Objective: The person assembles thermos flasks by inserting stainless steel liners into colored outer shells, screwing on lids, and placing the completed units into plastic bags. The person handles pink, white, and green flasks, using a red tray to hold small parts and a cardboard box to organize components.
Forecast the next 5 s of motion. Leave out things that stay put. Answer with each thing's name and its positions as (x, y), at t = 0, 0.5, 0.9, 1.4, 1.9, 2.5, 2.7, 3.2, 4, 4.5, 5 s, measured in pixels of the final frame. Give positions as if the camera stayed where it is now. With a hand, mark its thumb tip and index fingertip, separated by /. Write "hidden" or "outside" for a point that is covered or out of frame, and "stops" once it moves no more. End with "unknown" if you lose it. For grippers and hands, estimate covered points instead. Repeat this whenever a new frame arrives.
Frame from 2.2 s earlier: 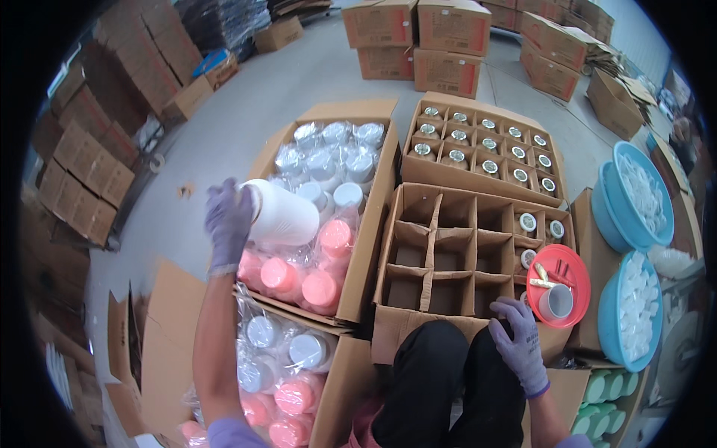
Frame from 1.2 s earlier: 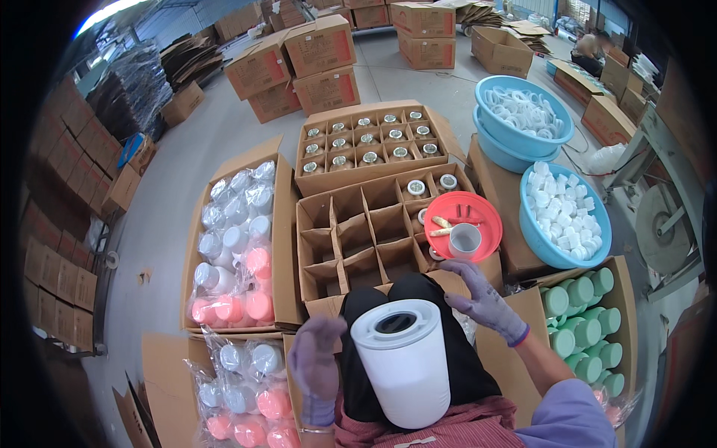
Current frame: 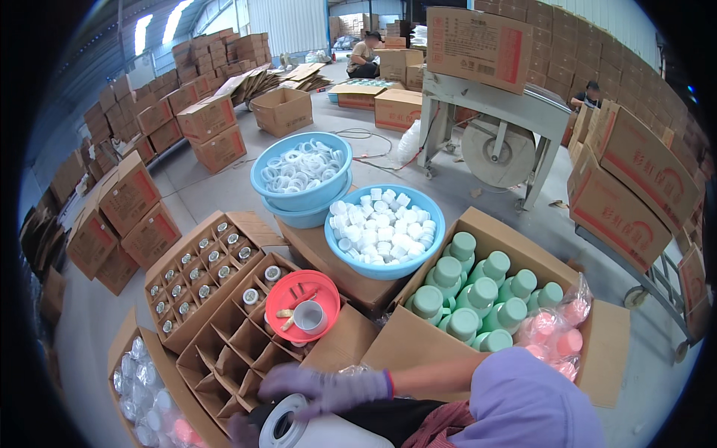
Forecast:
white flask shell: (330, 437) (326, 429) (332, 437) (326, 429) (334, 432) (321, 440) (321, 440) (321, 440) (321, 440) (321, 440) outside
white flask base with black center: (283, 423) (284, 417) (283, 431) (286, 421) (278, 426) (211, 391) (221, 382) (217, 384) (214, 374) (190, 403) outside
red round tray: (303, 306) (303, 306) (303, 306) (303, 306) (303, 306) (303, 306) (306, 303) (252, 337) (230, 361) stops
pale gray cup lid: (309, 317) (309, 317) (309, 317) (309, 317) (309, 317) (309, 317) (315, 313) (266, 336) (235, 352) stops
silver flask liner: hidden hidden hidden hidden hidden hidden hidden (303, 336) (271, 334) (248, 379) (305, 429)
left hand: outside/(250, 434) (237, 441)/(244, 420) (242, 427)/(258, 403) outside/(249, 444) (275, 442)/(253, 412) (206, 412)/(205, 400) (211, 404)/(209, 391) (206, 404)/(206, 387) (221, 382)/(235, 364) (246, 390)/(238, 372) outside
right hand: (297, 416)/(273, 391) (301, 396)/(277, 373) (296, 442)/(293, 436) (307, 386)/(291, 372) (282, 420)/(272, 416) (273, 375)/(277, 362) (328, 341)/(316, 330) (285, 361)/(283, 359) (273, 346)/(261, 321) (256, 393)/(233, 380) (308, 442)/(301, 429)

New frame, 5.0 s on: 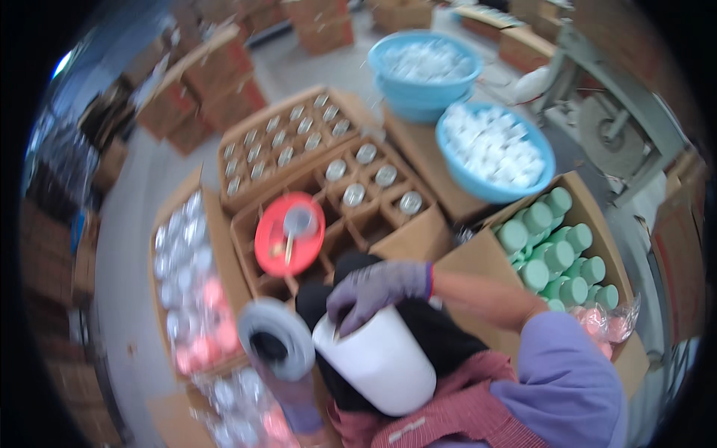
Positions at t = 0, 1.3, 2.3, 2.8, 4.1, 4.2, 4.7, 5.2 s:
white flask shell: (379, 361) (424, 366) (425, 336) (396, 397) (377, 391) (373, 397) (365, 388) (373, 376)
white flask base with black center: (276, 339) (443, 310) (450, 275) (386, 364) (371, 372) (365, 376) (344, 357) (350, 337)
left hand: (281, 343)/(259, 329) (399, 374)/(392, 346) (365, 348)/(364, 331) (362, 350)/(367, 323) (348, 366)/(345, 360) (348, 376)/(342, 370) (338, 359)/(328, 351) (331, 312)/(331, 299)
right hand: (345, 340)/(340, 323) (448, 338)/(423, 300) (422, 255)/(400, 258) (395, 325)/(364, 310) (393, 341)/(368, 326) (385, 340)/(363, 329) (376, 324)/(354, 325) (344, 326)/(322, 294)

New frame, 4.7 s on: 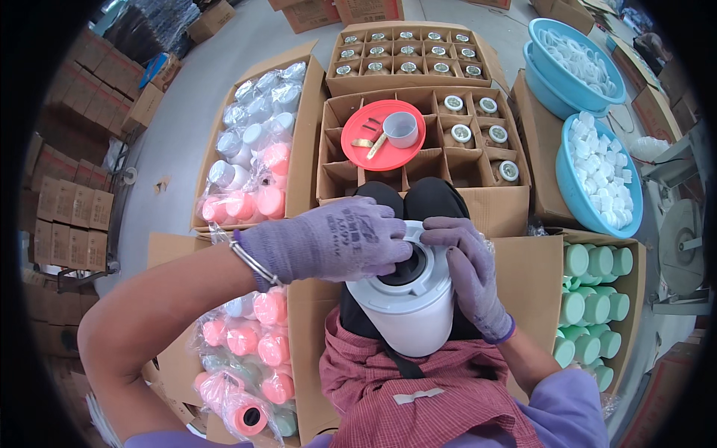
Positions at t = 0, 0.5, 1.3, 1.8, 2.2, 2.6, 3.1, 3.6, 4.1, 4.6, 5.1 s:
white flask shell: (408, 308) (415, 302) (421, 313) (432, 323) (422, 317) (337, 239) (349, 223) (294, 205) (292, 189) (372, 268) (413, 295)
white flask base with black center: (400, 267) (412, 252) (442, 272) (453, 284) (437, 287) (254, 210) hidden hidden hidden (335, 362) hidden
pale gray cup lid: (400, 129) (400, 129) (400, 129) (400, 129) (400, 129) (400, 129) (400, 129) (390, 122) (374, 139) (422, 162) (409, 215)
white stopper: hidden hidden hidden hidden hidden hidden (450, 212) (366, 177) (368, 156) hidden hidden
clear plastic bag: (484, 246) (484, 246) (484, 246) (484, 246) (484, 246) (484, 246) (484, 246) (484, 246) (484, 246) (484, 246) (477, 263)
left hand: (393, 266)/(387, 252) (407, 218)/(410, 208) (399, 312)/(399, 266) (409, 341)/(394, 287) (364, 330)/(363, 313) (287, 273)/(302, 271) (305, 267)/(323, 279) (272, 257)/(297, 236) (276, 240)/(300, 218) (345, 269)/(339, 250) (307, 287)/(310, 257)
right hand: (450, 251)/(430, 240) (419, 236)/(412, 196) (458, 326)/(407, 265) (431, 310)/(409, 260) (449, 296)/(444, 280) (596, 212)/(609, 204) (407, 238)/(437, 166) (377, 147)/(387, 120) (391, 176)/(368, 127) (396, 142)/(387, 159) (467, 259)/(478, 248)

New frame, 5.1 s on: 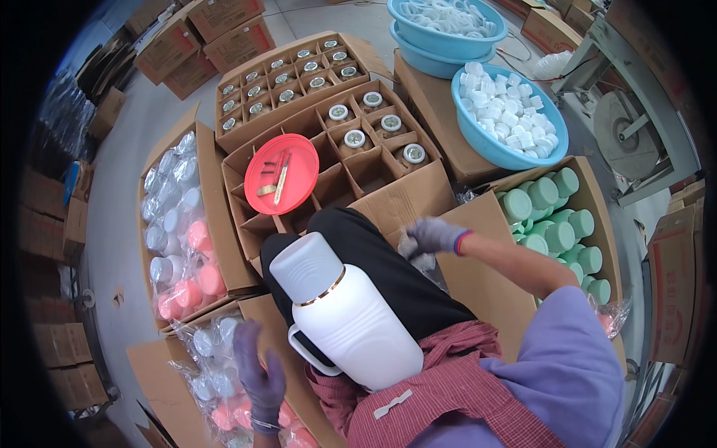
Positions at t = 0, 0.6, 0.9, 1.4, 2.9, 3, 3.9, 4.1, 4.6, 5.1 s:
white flask shell: (356, 327) (356, 327) (356, 327) (356, 327) (365, 336) (349, 349) hidden hidden hidden hidden
pale gray cup lid: (307, 268) (307, 268) (307, 268) (307, 268) (299, 286) (277, 312) hidden hidden hidden hidden
clear plastic bag: (419, 253) (274, 106) (274, 127) (272, 177) (335, 315) (319, 329) hidden hidden hidden hidden
green cup lid: (599, 291) (599, 291) (599, 291) (599, 291) (599, 291) (599, 291) (599, 291) (601, 288) (638, 275) (577, 154)
left hand: (267, 352)/(255, 325) (228, 189)/(223, 170) (230, 177)/(226, 164) (247, 194)/(258, 188) (319, 355)/(311, 332) (313, 368)/(305, 346) (203, 270)/(201, 265) (200, 270)/(197, 265) (250, 246)/(248, 225) (403, 253)/(414, 237)
right hand: (407, 255)/(414, 238) (373, 62)/(362, 63) (375, 81)/(375, 83) (319, 163)/(330, 162) (452, 357)/(444, 353) (444, 360)/(436, 354) (552, 269)/(556, 257) (596, 281)/(605, 283) (618, 276)/(638, 278) (604, 197)/(605, 184)

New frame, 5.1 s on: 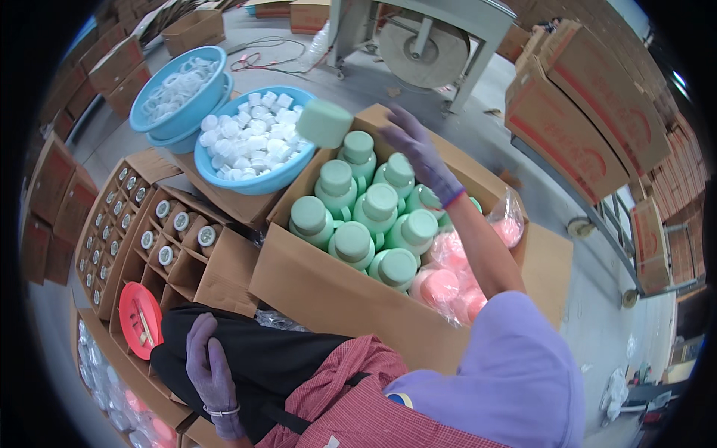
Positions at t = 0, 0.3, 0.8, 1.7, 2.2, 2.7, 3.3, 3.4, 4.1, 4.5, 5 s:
green cup lid: (324, 123) (223, 163) stops
green flask shell: (462, 211) (465, 216) (322, 191) (238, 386) (244, 383) (244, 382) (244, 382) (244, 382) (244, 382) (244, 382) (256, 385)
green flask base with black center: hidden hidden hidden (181, 358) (176, 359) (138, 323) (142, 297) (146, 292) (154, 379) (145, 376) (179, 368)
silver flask liner: (206, 236) (206, 236) (206, 236) (206, 236) (206, 236) (206, 236) (215, 236) (201, 237) (152, 361) (192, 376) hidden
left hand: (210, 344)/(210, 326) (212, 359)/(212, 341) (204, 293)/(216, 269) (162, 405)/(159, 378) (156, 410)/(150, 380) (129, 331)/(130, 320) (140, 316)/(133, 300) (140, 309)/(143, 290) (158, 383)/(151, 361) (148, 398)/(145, 382) (177, 396)/(178, 372)
right hand: (393, 132)/(396, 116) (466, 218)/(476, 212) (372, 240)/(400, 224) (196, 341)/(178, 324) (199, 335)/(172, 311) (144, 316)/(126, 291) (221, 242)/(205, 226) (211, 242)/(193, 224) (162, 352)/(140, 323) (179, 363)/(186, 358) (170, 338)/(170, 347)

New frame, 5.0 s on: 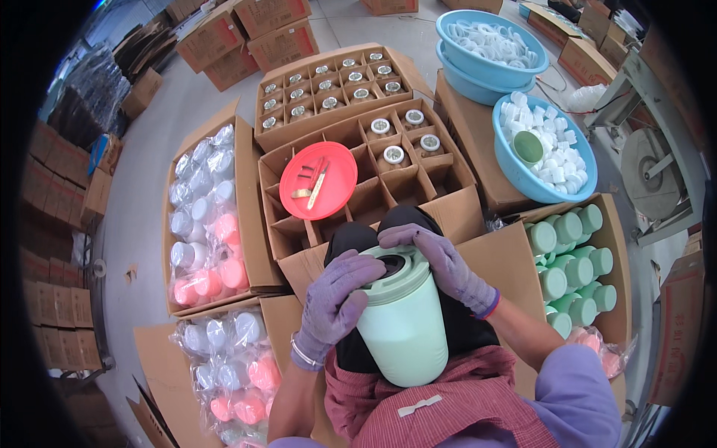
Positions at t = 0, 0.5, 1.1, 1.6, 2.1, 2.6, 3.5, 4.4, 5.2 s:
green cup lid: (528, 147) (528, 147) (528, 147) (528, 147) (528, 147) (528, 147) (528, 147) (478, 180) (399, 263)
green flask shell: (403, 327) (434, 332) (457, 306) (461, 302) (420, 337) (353, 310) (342, 224) (346, 211) (403, 335)
green flask base with black center: (390, 270) (486, 311) (526, 291) (527, 272) (464, 301) (336, 248) hidden hidden hidden
white stopper: hidden hidden hidden hidden hidden hidden (468, 205) (448, 191) hidden
left hand: (365, 293)/(376, 270) (407, 336)/(414, 317) (414, 326)/(430, 300) (418, 312)/(424, 292) (384, 334)/(383, 284) (334, 329)/(350, 320) (337, 266)/(337, 284) (334, 260)/(346, 264) (338, 355)/(348, 330)
right hand: (415, 239)/(389, 243) (481, 339)/(474, 293) (519, 254)/(494, 245) (516, 254)/(490, 242) (470, 310)/(469, 294) (519, 183)/(523, 171) (445, 208)/(466, 165) (472, 217)/(471, 166) (393, 265)/(372, 244)

